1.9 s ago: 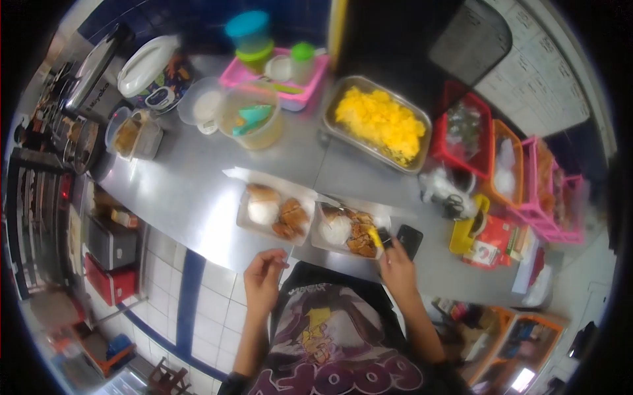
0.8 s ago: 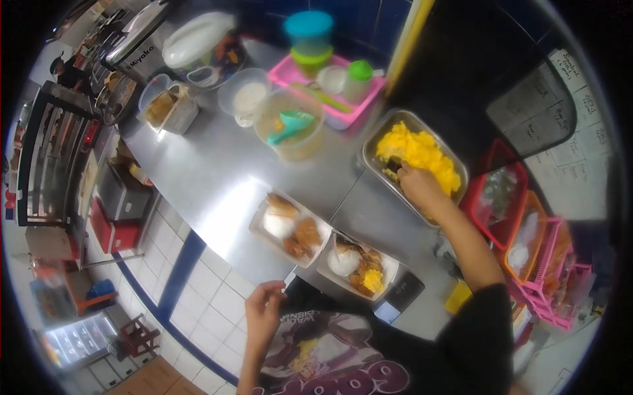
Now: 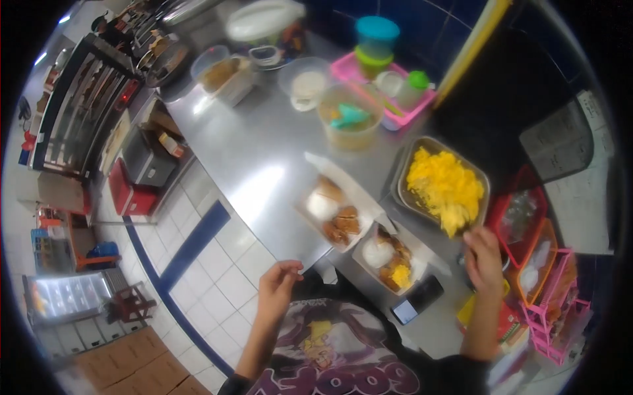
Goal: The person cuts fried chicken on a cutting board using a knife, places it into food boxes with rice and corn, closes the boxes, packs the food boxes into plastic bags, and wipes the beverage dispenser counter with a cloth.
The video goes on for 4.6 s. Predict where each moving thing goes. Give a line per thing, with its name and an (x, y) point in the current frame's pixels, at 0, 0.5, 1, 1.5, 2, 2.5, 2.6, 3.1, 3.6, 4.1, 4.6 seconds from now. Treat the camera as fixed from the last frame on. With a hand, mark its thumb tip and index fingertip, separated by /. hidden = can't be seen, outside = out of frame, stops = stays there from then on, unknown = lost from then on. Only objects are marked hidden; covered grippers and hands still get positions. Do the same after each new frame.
black serving spoon: (460, 228) (290, 239) hidden hidden hidden (42, 146) (42, 146) (42, 146) hidden hidden hidden
white paper receipt: hidden hidden hidden (34, 144) (32, 142) (32, 143) (33, 141) (38, 130) (37, 138) (125, 180) (198, 256)
sliding glass door of food warmer: hidden hidden hidden (76, 138) (76, 138) (79, 131) (79, 130) (96, 104) (97, 92) hidden hidden
left hand: (292, 270)/(298, 265) (210, 271)/(215, 268) (163, 221)/(167, 215) unknown
right hand: (463, 234)/(467, 241) (343, 249)/(350, 246) (477, 215)/(482, 226) unknown

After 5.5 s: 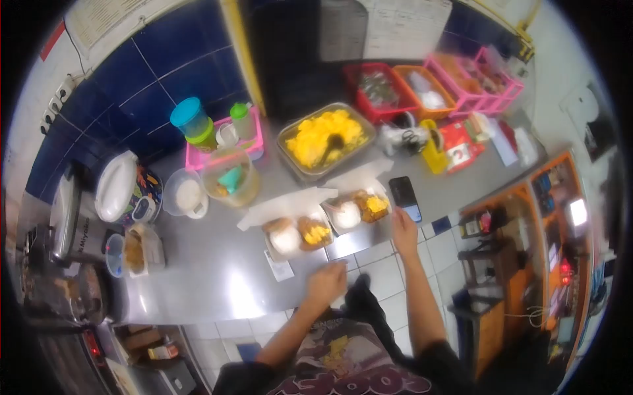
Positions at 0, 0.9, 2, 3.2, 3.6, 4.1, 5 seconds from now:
orange katsu food box: (358, 208) (369, 193) (343, 222) (365, 208) (371, 203) (368, 201) (343, 219)
left hand: (337, 270)/(338, 262) (338, 201)/(329, 182) (317, 231)/(311, 227) (373, 213)/(369, 192) (448, 146)/(442, 152) (443, 173)/(439, 176) (343, 239)/(340, 245)
right hand: (393, 216)/(394, 211) (393, 187)/(383, 165) (371, 210)/(368, 208) (365, 230)/(351, 217) (373, 222)/(362, 208) (370, 218)/(363, 207) (364, 233)/(348, 212)

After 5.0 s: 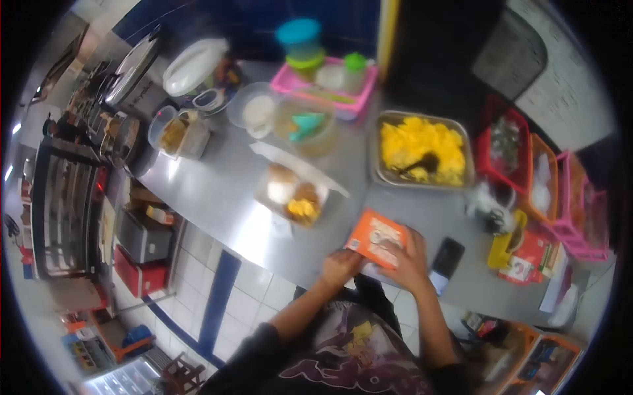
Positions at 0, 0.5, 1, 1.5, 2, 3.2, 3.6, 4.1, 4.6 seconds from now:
orange katsu food box: (379, 240) (405, 236) stops
orange katsu food box: (294, 194) (287, 191) (291, 197) (293, 205) (287, 207) (325, 234) (331, 232) (339, 232) (350, 253)
white paper receipt: (283, 227) (283, 227) (283, 227) (283, 227) (283, 227) (310, 227) (336, 229) (351, 229) (371, 244)
left hand: (363, 258)/(356, 260) (255, 166)/(256, 142) (249, 186)/(254, 172) (252, 183)/(259, 190) (253, 217)/(274, 186) (299, 226)/(289, 218) (327, 226)/(312, 224) (342, 232)/(329, 231) (517, 261)/(508, 259)
right hand: (382, 271)/(386, 243) (303, 203)/(318, 177) (302, 209)/(310, 189) (308, 203)/(317, 198) (287, 226)/(279, 191) (318, 263)/(336, 240) (331, 268)/(344, 246) (343, 265)/(354, 245) (362, 271)/(363, 255)

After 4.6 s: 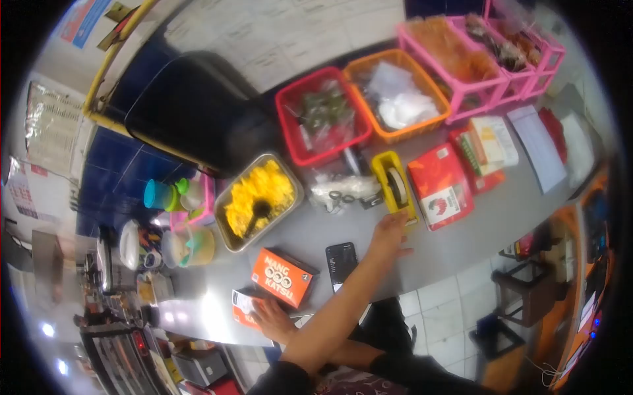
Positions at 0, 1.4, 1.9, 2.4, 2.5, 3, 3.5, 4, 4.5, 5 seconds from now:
left hand: (404, 214)/(403, 215) (248, 326)/(255, 332) (253, 324)/(248, 321) (351, 264)/(357, 261) (391, 228)/(395, 229) (407, 234)/(407, 235) (247, 318)/(251, 314) (231, 306)/(229, 310) (251, 302)/(256, 301) (409, 216)/(411, 218)

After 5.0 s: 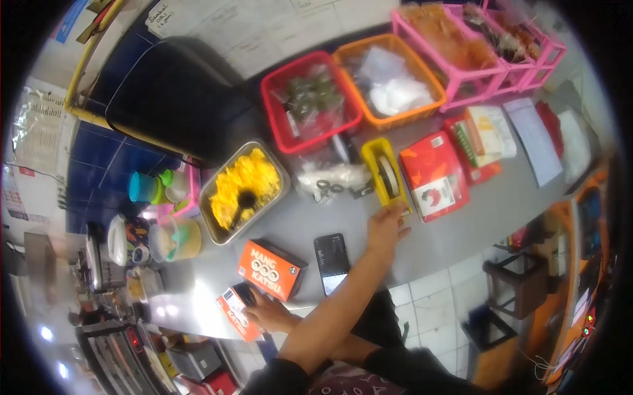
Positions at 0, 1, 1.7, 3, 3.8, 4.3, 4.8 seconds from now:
orange katsu food box: (270, 270) (270, 270) (268, 280) (511, 256) hidden hidden hidden
orange katsu food box: (240, 311) (231, 316) (209, 304) (529, 233) (560, 189) stops
white paper receipt: (235, 301) (231, 306) (215, 301) (538, 227) (563, 188) stops
red pen: hidden hidden hidden (515, 143) (512, 137) (549, 204) (546, 209)
left hand: (401, 207)/(404, 209) (245, 323)/(239, 324) (238, 316)/(205, 292) (535, 220)/(527, 217) (514, 153)/(507, 155) (553, 199)/(549, 196) (558, 201)/(553, 198)
right hand: (248, 316)/(244, 310) (246, 310)/(237, 302) (266, 293)/(271, 275) (542, 235)/(533, 223) (561, 208)/(564, 184) stops

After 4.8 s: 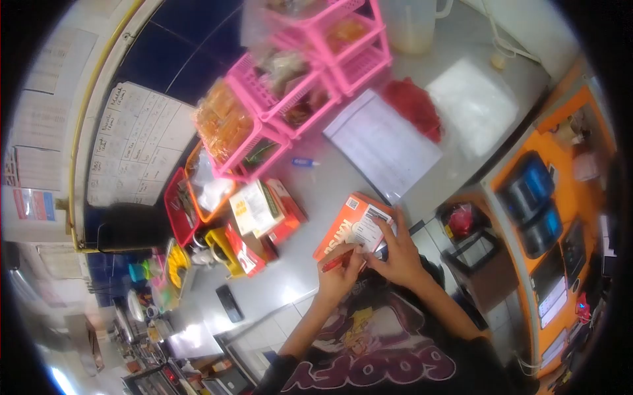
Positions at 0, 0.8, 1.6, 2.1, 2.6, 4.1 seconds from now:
white paper receipt: (370, 228) (372, 230) (368, 235) (357, 224) stops
red pen: (336, 261) hidden (297, 193) (297, 193) (297, 193) hidden
clear plastic bag: hidden hidden (473, 96) (468, 102) (472, 104) (243, 374)
left hand: (355, 249)/(352, 245) (323, 216)/(317, 222) (349, 249)/(346, 243) (344, 244)/(342, 242) (299, 252)/(324, 248) (247, 371)/(268, 364)
right hand: (368, 257)/(378, 218) (398, 234)/(408, 207) (471, 138)/(473, 134) (459, 123)/(459, 117) (469, 115)/(470, 107) (270, 375)/(271, 362)

